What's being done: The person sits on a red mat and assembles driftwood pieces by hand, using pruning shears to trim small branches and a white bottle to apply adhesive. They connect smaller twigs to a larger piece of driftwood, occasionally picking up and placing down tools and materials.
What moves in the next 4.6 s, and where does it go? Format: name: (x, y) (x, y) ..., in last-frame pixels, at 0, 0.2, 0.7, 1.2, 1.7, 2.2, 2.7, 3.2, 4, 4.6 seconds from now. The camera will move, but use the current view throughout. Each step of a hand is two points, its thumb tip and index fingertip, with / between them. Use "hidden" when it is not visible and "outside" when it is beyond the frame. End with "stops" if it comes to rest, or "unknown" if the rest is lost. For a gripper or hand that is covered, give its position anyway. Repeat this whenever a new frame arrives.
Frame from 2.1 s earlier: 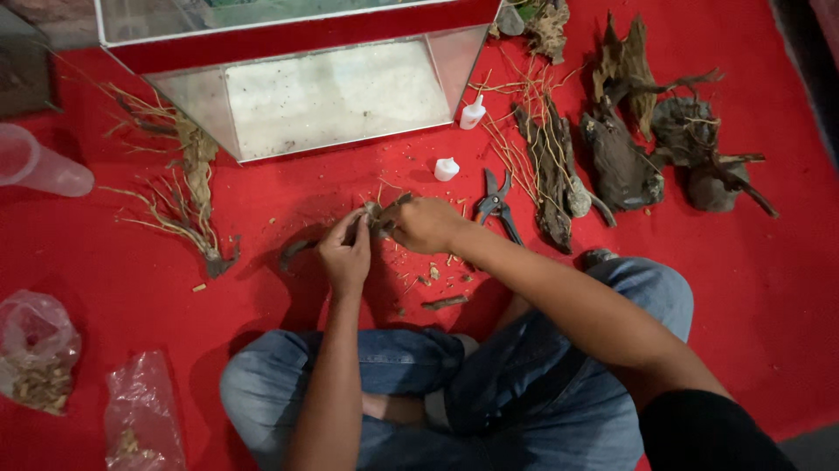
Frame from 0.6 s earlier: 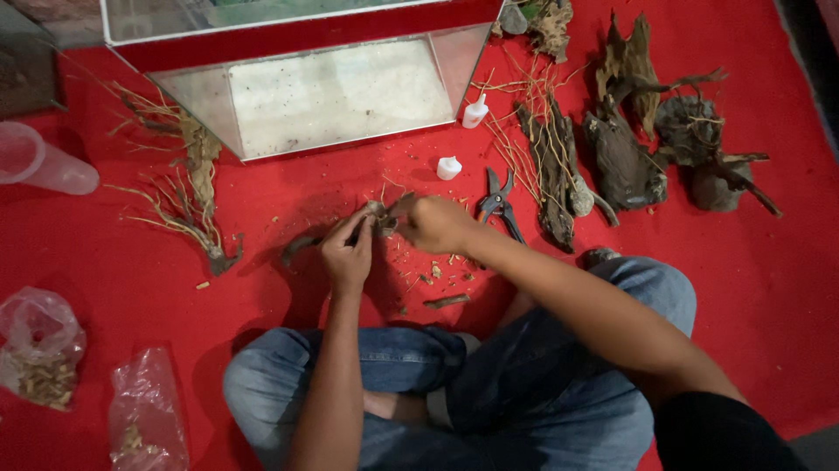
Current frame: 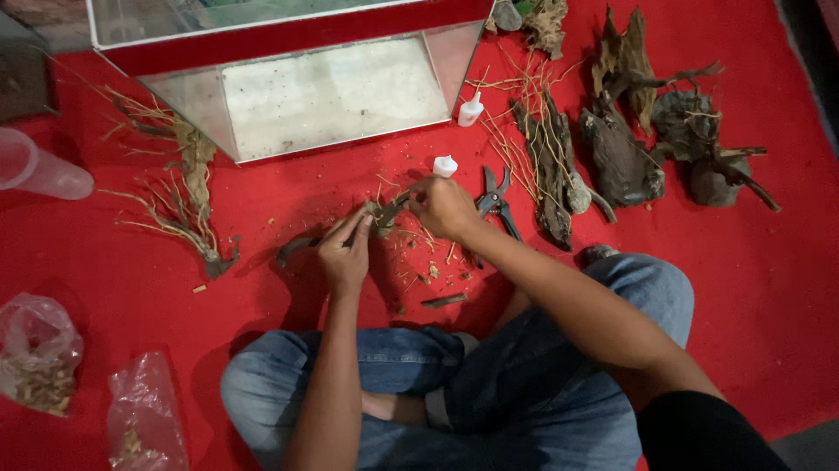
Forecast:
small white glue bottle: (444, 166) (444, 166) (444, 166) (444, 166) (456, 140) (476, 145) (426, 211) (413, 214) stops
right hand: (408, 203)/(407, 196) (408, 203)/(405, 196) (410, 203)/(407, 196) (468, 159)/(467, 155) (444, 147)/(466, 149) (470, 156)/(471, 164) (429, 225)/(428, 205) (413, 225)/(413, 206) stops

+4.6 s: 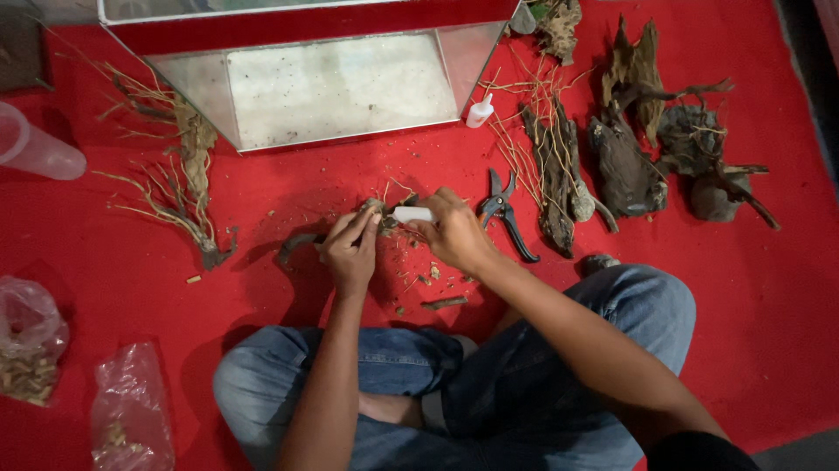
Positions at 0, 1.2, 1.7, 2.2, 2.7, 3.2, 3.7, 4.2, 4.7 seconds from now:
small white glue bottle: (413, 215) (464, 170) stops
right hand: (414, 224)/(417, 209) (461, 181)/(467, 152) (454, 174)/(467, 161) (450, 177)/(462, 160) (448, 187)/(463, 155) (481, 174)/(480, 153) (418, 214)/(415, 203) stops

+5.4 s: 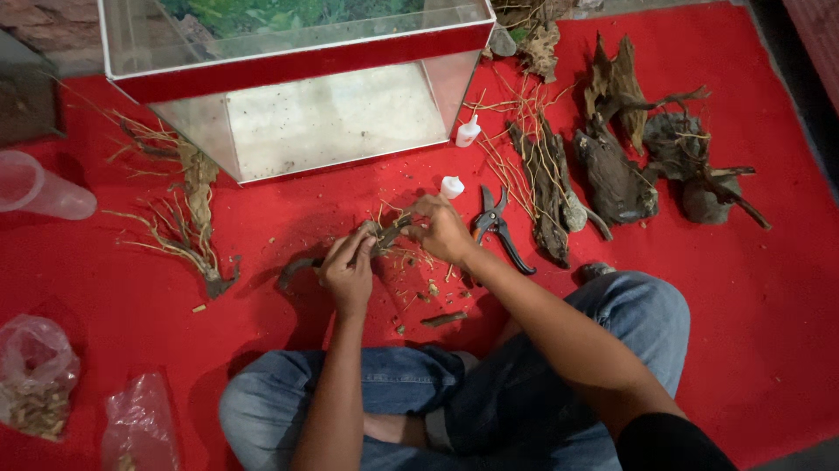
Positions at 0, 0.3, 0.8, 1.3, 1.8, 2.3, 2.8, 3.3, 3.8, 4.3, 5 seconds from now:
right hand: (408, 232)/(405, 218) (407, 231)/(404, 219) (406, 231)/(403, 219) (405, 231)/(404, 218) (405, 231)/(403, 217) (404, 232)/(402, 217) (402, 231)/(402, 219) (403, 231)/(401, 218) (401, 231)/(400, 216) (409, 232)/(409, 212) (417, 248)/(410, 226)

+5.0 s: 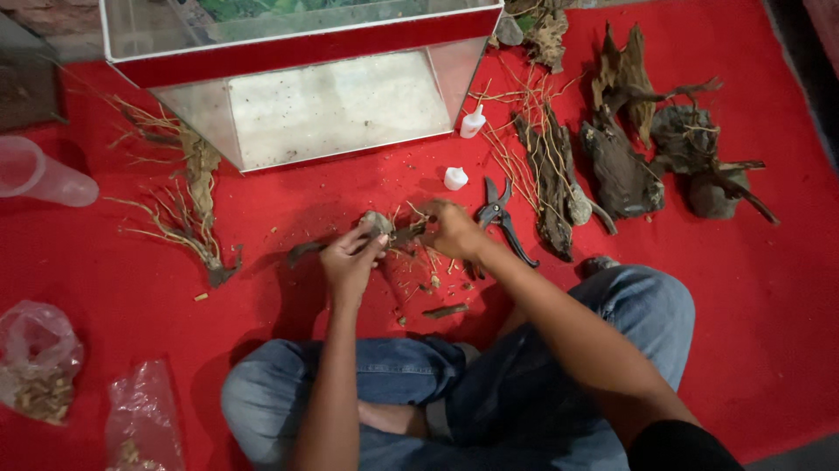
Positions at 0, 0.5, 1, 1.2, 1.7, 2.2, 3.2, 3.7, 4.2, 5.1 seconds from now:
dark driftwood branch with attached stone and twigs: (371, 239) (371, 239) (372, 241) (373, 241) (367, 241) (341, 244) (352, 236) (365, 219) (363, 196) (343, 190)
left hand: (385, 239)/(369, 223) (387, 239)/(372, 227) (386, 239)/(377, 230) (385, 241)/(376, 231) (349, 245)/(348, 237) (343, 262)/(330, 238) (369, 246)/(346, 234) (390, 235)/(365, 218) (377, 216)/(350, 197) (360, 199)/(373, 198)
right hand: (420, 239)/(413, 217) (419, 234)/(412, 226) (417, 234)/(413, 224) (417, 233)/(411, 224) (404, 228)/(401, 214) (354, 222)/(353, 209) (493, 223)/(488, 223) (381, 235)/(376, 205) (367, 198)/(371, 208) (330, 206)/(354, 193)

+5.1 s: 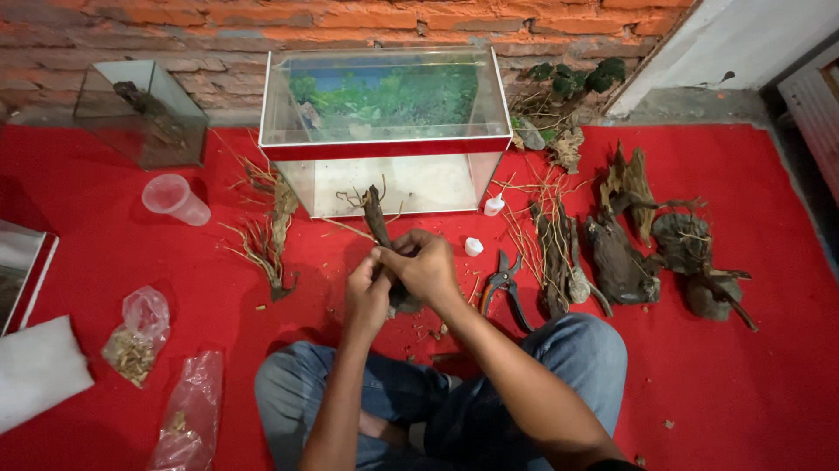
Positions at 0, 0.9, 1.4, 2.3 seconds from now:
dark driftwood branch with attached stone and twigs: (384, 246) (380, 249) (391, 269) (389, 280)
left hand: (394, 254)/(403, 255) (384, 270)/(390, 257) (403, 295)/(380, 263) (360, 291)/(336, 283)
right hand: (373, 255)/(391, 250) (375, 264)/(388, 254) (390, 252)/(394, 257) (407, 263)/(408, 268)

